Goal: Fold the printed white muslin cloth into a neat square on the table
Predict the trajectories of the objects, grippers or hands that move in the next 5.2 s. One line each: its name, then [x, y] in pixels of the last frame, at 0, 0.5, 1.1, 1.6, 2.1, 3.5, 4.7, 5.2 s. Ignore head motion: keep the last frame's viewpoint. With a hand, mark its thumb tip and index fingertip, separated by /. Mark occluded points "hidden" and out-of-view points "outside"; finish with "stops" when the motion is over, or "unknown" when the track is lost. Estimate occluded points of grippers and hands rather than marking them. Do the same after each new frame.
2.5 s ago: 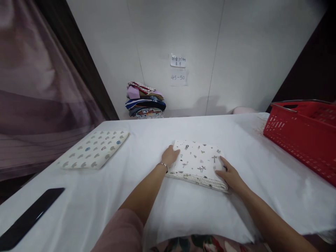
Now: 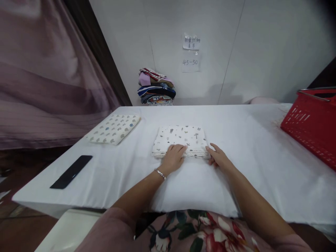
printed white muslin cloth: [181, 141] [182, 142] [183, 145] [183, 146] [181, 146] [182, 146] [185, 145] [195, 142]
left hand: [183, 157]/[189, 149] [172, 155]/[179, 147] [159, 158]/[167, 151] [158, 156]/[162, 148] [173, 143]/[169, 136] [174, 135]/[171, 129] stops
right hand: [206, 147]/[210, 144] [206, 152]/[209, 143] [207, 156]/[209, 147] [206, 158]/[208, 147] [188, 144]/[192, 136] [177, 139]/[179, 132] [201, 143]/[205, 132] [211, 134]/[215, 127]

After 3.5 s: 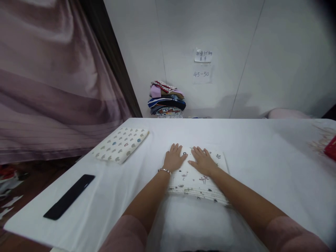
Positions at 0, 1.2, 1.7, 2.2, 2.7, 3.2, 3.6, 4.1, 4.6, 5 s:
printed white muslin cloth: [195, 170] [200, 170] [211, 165] [213, 166] [210, 166] [211, 166] [212, 165] [213, 164] [215, 167] [213, 168]
left hand: [186, 155]/[182, 146] [186, 154]/[180, 145] [186, 156]/[181, 147] [193, 167]/[190, 158] [249, 184]/[250, 173] [246, 173]/[246, 168] [247, 179]/[248, 174] [237, 188]/[240, 179] [196, 193]/[195, 184] [191, 191]/[193, 185]
right hand: [189, 162]/[191, 151] [219, 169]/[223, 153] [232, 157]/[235, 148] [255, 169]/[251, 165] [256, 179]/[251, 173] [254, 181]/[248, 170] [255, 179]/[250, 170] [249, 181]/[247, 168] [250, 182]/[247, 168] [253, 183]/[248, 169]

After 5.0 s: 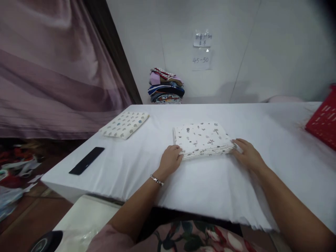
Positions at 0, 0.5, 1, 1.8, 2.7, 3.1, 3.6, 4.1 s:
right hand: [234, 150]/[232, 141] [210, 150]/[205, 147] [211, 149]/[206, 147] [207, 151]/[201, 148] [209, 153]/[203, 148] [209, 152]/[204, 147] [210, 149]/[205, 148] [210, 153]/[206, 147]

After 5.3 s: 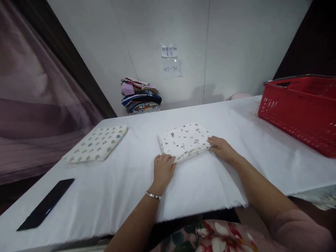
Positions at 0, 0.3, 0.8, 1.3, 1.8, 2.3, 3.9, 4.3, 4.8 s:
left hand: [174, 163]/[177, 159] [174, 165]/[177, 160] [162, 149]/[164, 149] [161, 143]/[164, 146] [163, 145]/[163, 144] [162, 139]/[160, 139] [158, 136]/[159, 138] [162, 146]/[162, 147] [166, 156]/[165, 158]
right hand: [211, 148]/[206, 141] [206, 148]/[203, 142] [191, 143]/[189, 136] [188, 147]/[187, 142] stops

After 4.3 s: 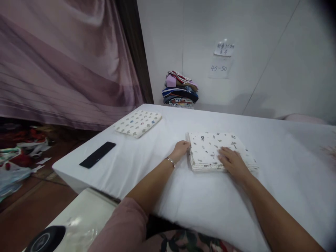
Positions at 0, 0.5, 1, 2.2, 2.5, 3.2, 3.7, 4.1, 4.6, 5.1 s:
left hand: [190, 145]/[189, 147] [192, 157]/[191, 159] [195, 163]/[193, 166] [195, 163]/[192, 165] [195, 162]/[192, 165] [192, 158]/[190, 163] [194, 163]/[194, 165] [195, 162]/[194, 164] [196, 162]/[194, 163] [192, 160]/[191, 162]
right hand: [219, 157]/[217, 152] [198, 165]/[195, 161] [201, 163]/[197, 165] [200, 163]/[197, 164] [197, 169]/[195, 164] [198, 169]/[194, 167] [207, 165]/[203, 166] [245, 155]/[241, 155] [243, 158]/[248, 161] [249, 167]/[249, 164]

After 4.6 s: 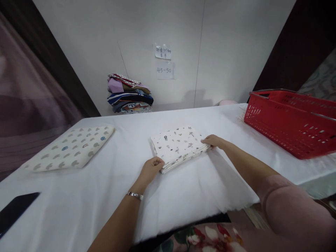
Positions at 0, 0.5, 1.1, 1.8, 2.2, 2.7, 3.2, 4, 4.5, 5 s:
printed white muslin cloth: [178, 146] [181, 149] [185, 149] [187, 151] [187, 152] [199, 143] [192, 162] [187, 163] [186, 161] [186, 161]
left hand: [164, 164]/[164, 165] [160, 164]/[161, 166] [172, 172]/[178, 160] [171, 170]/[178, 154] [161, 169]/[166, 157] [163, 152]/[165, 138] [166, 155]/[166, 155] [160, 154]/[159, 152] [162, 157]/[156, 157] [157, 157]/[154, 159]
right hand: [200, 143]/[205, 144] [205, 148]/[205, 146] [210, 147]/[207, 139] [214, 143]/[207, 143] [214, 168]/[208, 150] [225, 137]/[222, 133] [193, 126]/[194, 129] [184, 133]/[184, 130] [170, 146]/[165, 145] [170, 148]/[165, 147]

